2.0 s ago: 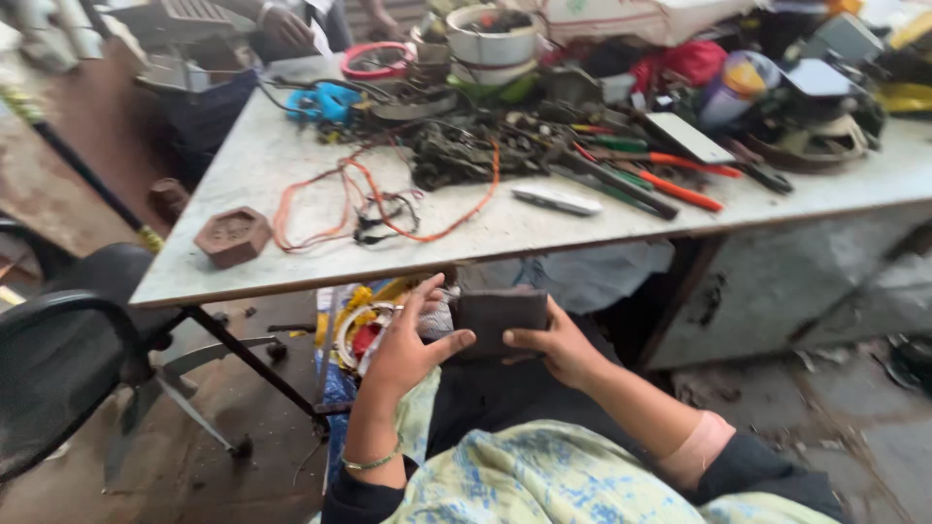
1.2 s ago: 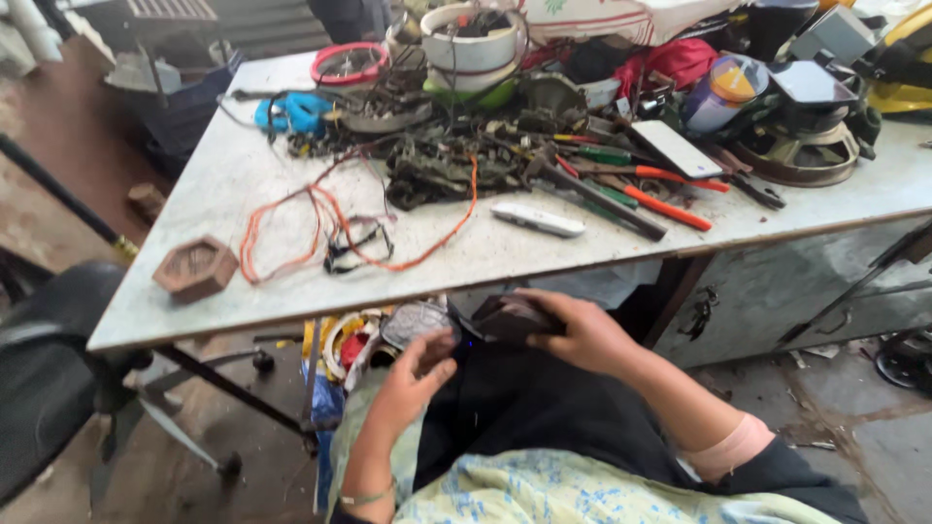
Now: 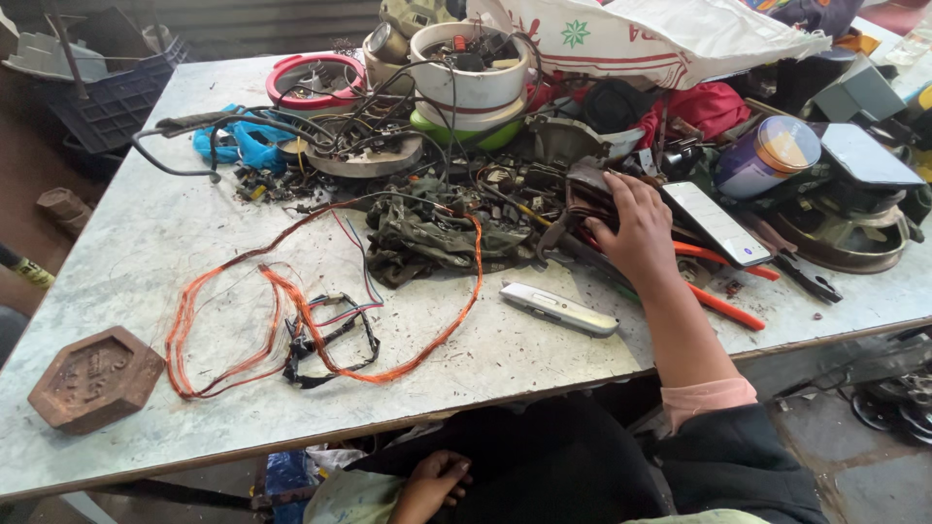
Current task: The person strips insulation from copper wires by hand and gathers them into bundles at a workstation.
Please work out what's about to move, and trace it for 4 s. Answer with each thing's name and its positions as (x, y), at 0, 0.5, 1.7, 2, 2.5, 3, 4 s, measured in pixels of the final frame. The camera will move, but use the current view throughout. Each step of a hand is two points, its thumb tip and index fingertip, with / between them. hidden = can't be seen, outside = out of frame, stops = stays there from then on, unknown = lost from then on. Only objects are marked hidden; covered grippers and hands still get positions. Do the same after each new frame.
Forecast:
left hand: (466, 463)/(468, 463) (473, 465)/(473, 462) (478, 464)/(481, 463) (472, 461)/(474, 462) (472, 465)/(473, 464) (466, 473)/(467, 471) (415, 485)/(418, 484)
right hand: (589, 224)/(610, 174) (590, 224)/(607, 182) (622, 223)/(616, 181) (621, 225)/(616, 177) (619, 228)/(615, 174) (632, 226)/(620, 182) (600, 196)/(601, 163)

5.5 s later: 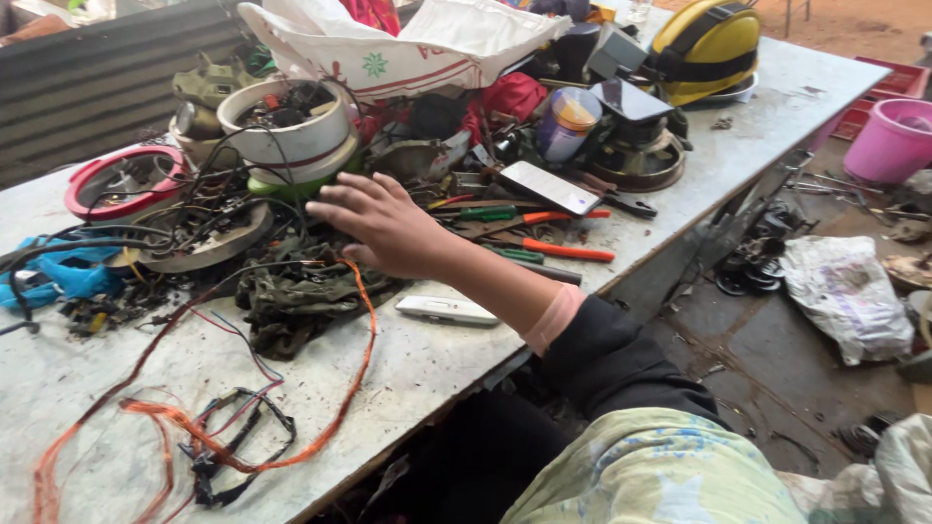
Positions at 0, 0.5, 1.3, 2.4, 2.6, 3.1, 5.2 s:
orange copper wire bundle: (197, 425) (197, 425) (197, 425) (197, 425) (197, 420) (160, 415) (166, 412)
left hand: (415, 488)/(417, 490) (482, 466)/(481, 458) (571, 456)/(572, 443) (231, 439)/(201, 432) (255, 432)/(222, 432) (227, 438)/(214, 437) (228, 437)/(221, 441)
right hand: (349, 257)/(312, 204) (518, 321)/(499, 285) (635, 404)/(623, 388) (591, 430)/(578, 414) (583, 429)/(572, 413) (373, 340)/(357, 327) (329, 83)/(327, 69)

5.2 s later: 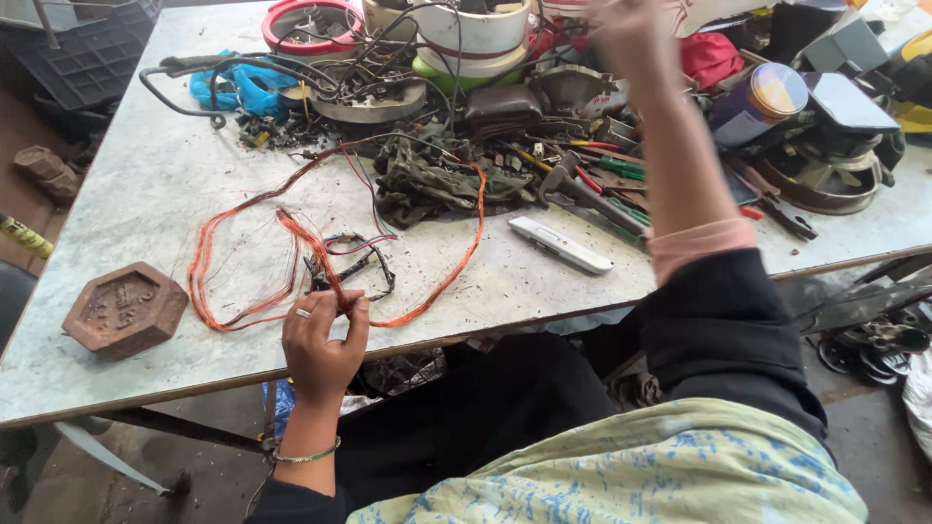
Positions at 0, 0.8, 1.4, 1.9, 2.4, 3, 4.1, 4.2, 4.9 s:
orange copper wire bundle: (323, 255) (321, 243) (350, 200) (425, 219) outside outside outside outside outside
left hand: (361, 298)/(355, 299) (364, 288)/(355, 286) (330, 295)/(330, 288) (367, 314)/(349, 310) (351, 454)/(355, 413) (631, 487)/(635, 458) (575, 516)/(577, 507) (573, 504)/(577, 477) (490, 457)/(494, 442)
right hand: outside (422, 119)/(423, 118) outside/(487, 1) unknown

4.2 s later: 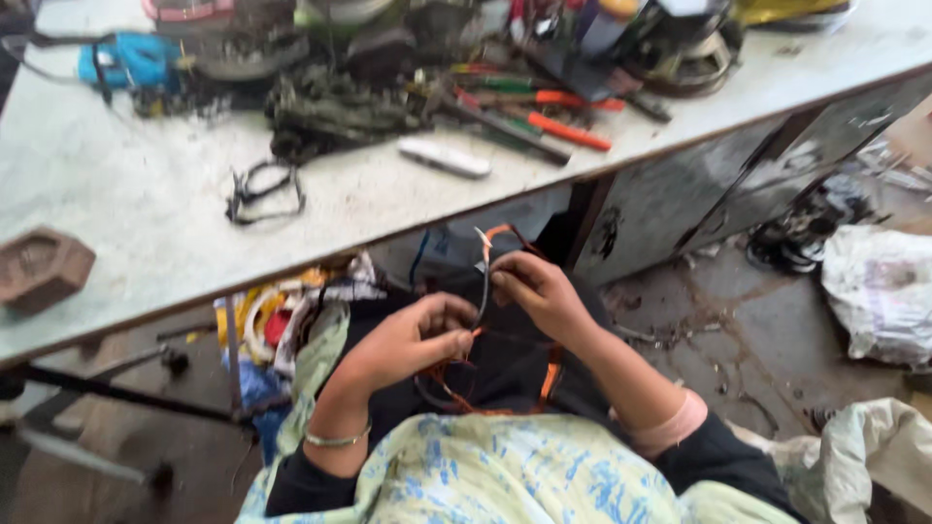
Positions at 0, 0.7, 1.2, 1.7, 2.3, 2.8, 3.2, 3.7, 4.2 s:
orange copper wire bundle: (492, 342) (430, 346) (376, 361) (398, 366) (494, 342) (523, 359) (512, 347) (469, 358) (402, 393)
left hand: (461, 338)/(469, 322) (392, 322)/(400, 314) (345, 340)/(356, 321) (353, 343)/(375, 338) (450, 295)/(466, 304) (513, 292)/(519, 277) (532, 312)/(526, 299) (456, 299)/(451, 289) (383, 331)/(375, 317)
right hand: (496, 282)/(490, 276) (414, 296)/(398, 253) (497, 109)/(509, 56) (382, 344)/(356, 299) (479, 300)/(478, 292) (528, 294)/(535, 285) (539, 272)/(551, 268) (496, 280)/(486, 263) (402, 312)/(398, 301)

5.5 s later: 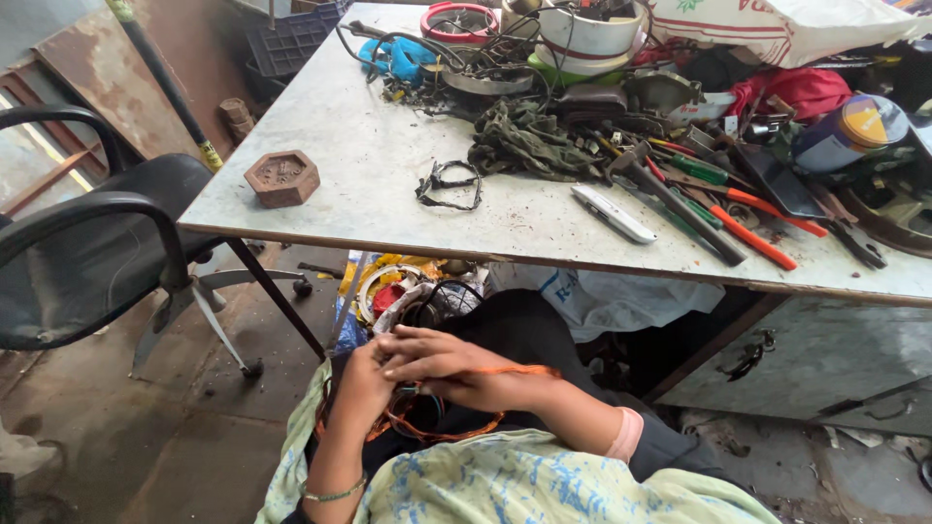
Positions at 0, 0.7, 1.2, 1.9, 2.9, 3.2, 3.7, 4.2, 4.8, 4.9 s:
orange copper wire bundle: (444, 405) (540, 390) (586, 403) (562, 404) (505, 394) (494, 386) (447, 385) (418, 392) (492, 376) (505, 373)
left hand: (409, 348)/(417, 337) (521, 353)/(534, 330) (584, 365)/(598, 350) (572, 360)/(572, 367) (501, 342)/(516, 329) (476, 351)/(475, 339) (411, 364)/(404, 353) (378, 359)/(380, 349) (463, 357)/(464, 338) (468, 347)/(474, 334)
right hand: (427, 385)/(395, 361) (529, 345)/(524, 360) (609, 359)/(585, 387) (573, 384)/(571, 353) (519, 351)/(516, 374) (477, 341)/(478, 371) (410, 375)/(424, 373) (408, 388)/(372, 341) (474, 353)/(473, 343) (485, 354)/(485, 342)

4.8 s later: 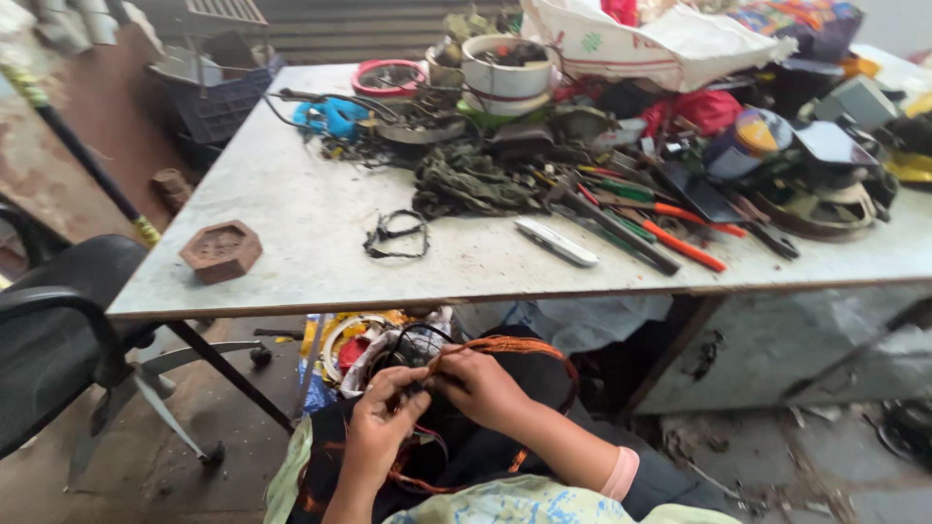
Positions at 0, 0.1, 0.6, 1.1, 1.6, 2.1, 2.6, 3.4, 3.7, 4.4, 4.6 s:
orange copper wire bundle: (454, 408) (466, 403) (520, 408) (544, 426) (563, 434) (569, 442) (526, 412) (486, 408) (485, 413) (463, 417) (458, 411)
left hand: (422, 394)/(421, 374) (426, 383)/(430, 368) (497, 380)/(497, 358) (532, 392)/(539, 391) (537, 388)/(542, 401) (570, 404)/(567, 379) (508, 362)/(514, 356) (464, 363)/(466, 347) (459, 376)/(464, 356) (419, 363)/(419, 355) (417, 363)/(417, 353)
right hand: (432, 388)/(430, 378) (443, 387)/(443, 375) (508, 375)/(501, 375) (548, 396)/(549, 371) (571, 426)/(545, 366) (577, 409)/(574, 357) (522, 397)/(538, 333) (493, 358)/(481, 323) (490, 360)/(482, 320) (456, 382)/(451, 363) (461, 373)/(453, 370)

